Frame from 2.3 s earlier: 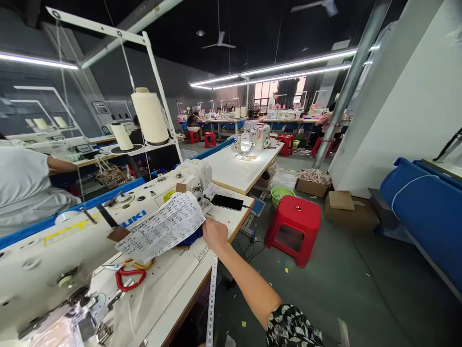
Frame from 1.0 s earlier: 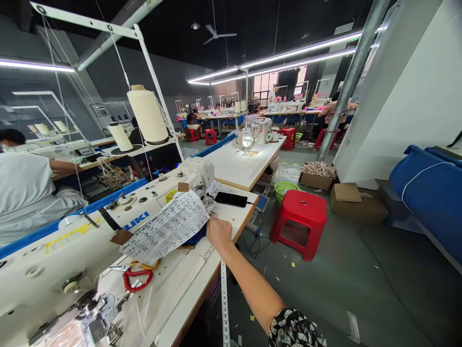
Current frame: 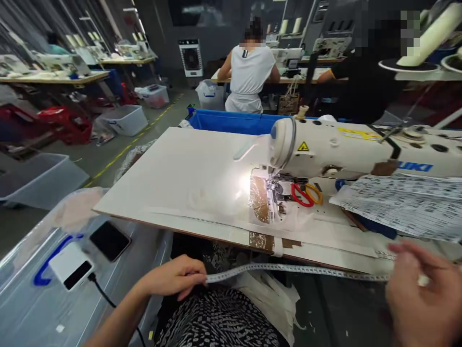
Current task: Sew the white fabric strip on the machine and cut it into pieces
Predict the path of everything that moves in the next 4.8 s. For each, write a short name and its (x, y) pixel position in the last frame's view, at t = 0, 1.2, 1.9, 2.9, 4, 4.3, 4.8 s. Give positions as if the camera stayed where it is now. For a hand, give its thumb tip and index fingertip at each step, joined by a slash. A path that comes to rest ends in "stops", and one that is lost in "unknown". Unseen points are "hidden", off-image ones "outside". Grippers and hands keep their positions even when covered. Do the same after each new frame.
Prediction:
white and yellow measuring tape: (289, 268) (212, 216) (216, 217) (224, 217) (246, 222) (249, 223) (262, 224)
left hand: (209, 278)/(204, 293) (186, 226)/(193, 213) (191, 223)/(198, 210) (199, 220)/(207, 207) (225, 229)/(233, 218) (233, 229)/(240, 218) (257, 241)/(266, 225)
right hand: (404, 254)/(406, 230) (222, 215)/(227, 224) (225, 214)/(231, 224) (233, 218)/(226, 220) (259, 220)/(257, 225) (258, 220)/(257, 224) (271, 224)/(269, 227)

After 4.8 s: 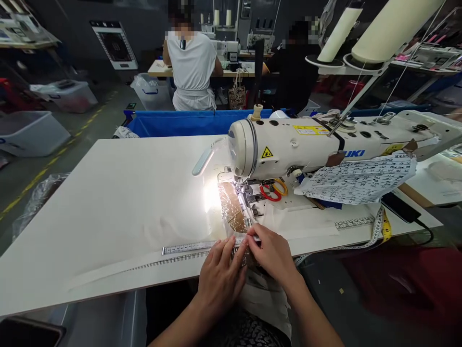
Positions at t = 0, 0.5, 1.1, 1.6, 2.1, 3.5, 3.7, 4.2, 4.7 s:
white and yellow measuring tape: (242, 239) (257, 239) (266, 238) (267, 237) (266, 240) (274, 244) (276, 244) (273, 242) (271, 241)
right hand: (250, 235)/(249, 239) (271, 234)/(270, 239) (284, 233)/(280, 237) (285, 233)/(279, 236) (284, 233)/(279, 236) (286, 235)/(280, 238) (286, 235)/(280, 237) stops

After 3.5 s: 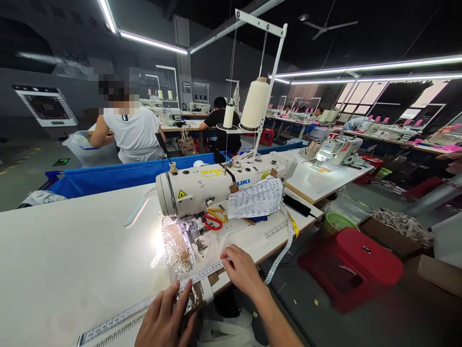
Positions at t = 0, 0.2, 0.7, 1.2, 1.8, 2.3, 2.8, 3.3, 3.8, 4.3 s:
white and yellow measuring tape: (209, 270) (211, 270) (209, 268) (208, 269) (262, 259) stops
white fabric strip: (166, 287) (166, 287) (166, 287) (166, 287) (161, 296) (162, 304) (160, 313) (145, 339) outside outside
left hand: (185, 306)/(192, 282) (184, 306)/(191, 281) (187, 306)/(190, 281) (186, 307)/(190, 281) outside outside outside outside outside outside
right hand: (227, 259)/(222, 264) (227, 259)/(222, 263) (226, 259)/(222, 263) (224, 259)/(221, 261) (221, 281)/(215, 267) (217, 287)/(210, 271) (206, 294)/(200, 287) outside outside (147, 344)/outside

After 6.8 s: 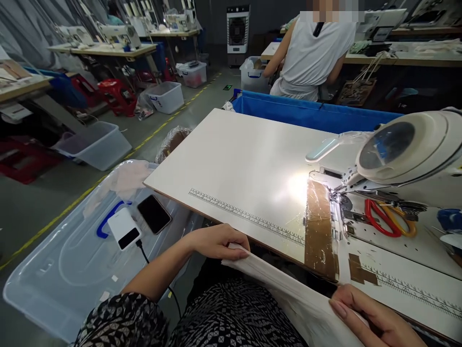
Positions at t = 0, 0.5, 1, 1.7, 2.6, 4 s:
white fabric strip: (285, 287) (277, 283) (266, 284) (245, 284) (229, 257) (229, 257)
white fabric strip: hidden hidden hidden hidden (291, 325) (345, 226)
left hand: (248, 257)/(246, 259) (243, 244)/(238, 248) (238, 267)/(239, 268) (248, 281)/(252, 283) (270, 305)/(277, 306) (208, 177)/(214, 176)

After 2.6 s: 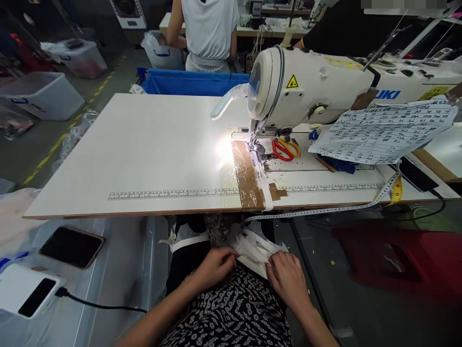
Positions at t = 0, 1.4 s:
white fabric strip: (251, 258) (249, 162)
left hand: (232, 255)/(239, 253) (112, 169)/(126, 167)
right hand: (270, 261)/(270, 267) (338, 178)/(329, 173)

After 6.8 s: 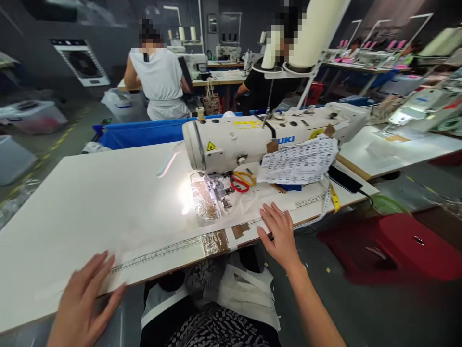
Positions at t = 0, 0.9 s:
white fabric strip: (202, 234) (215, 288)
left hand: (126, 284)/(124, 256) (135, 310)/(136, 297)
right hand: (261, 226)/(259, 211) (240, 269)/(245, 275)

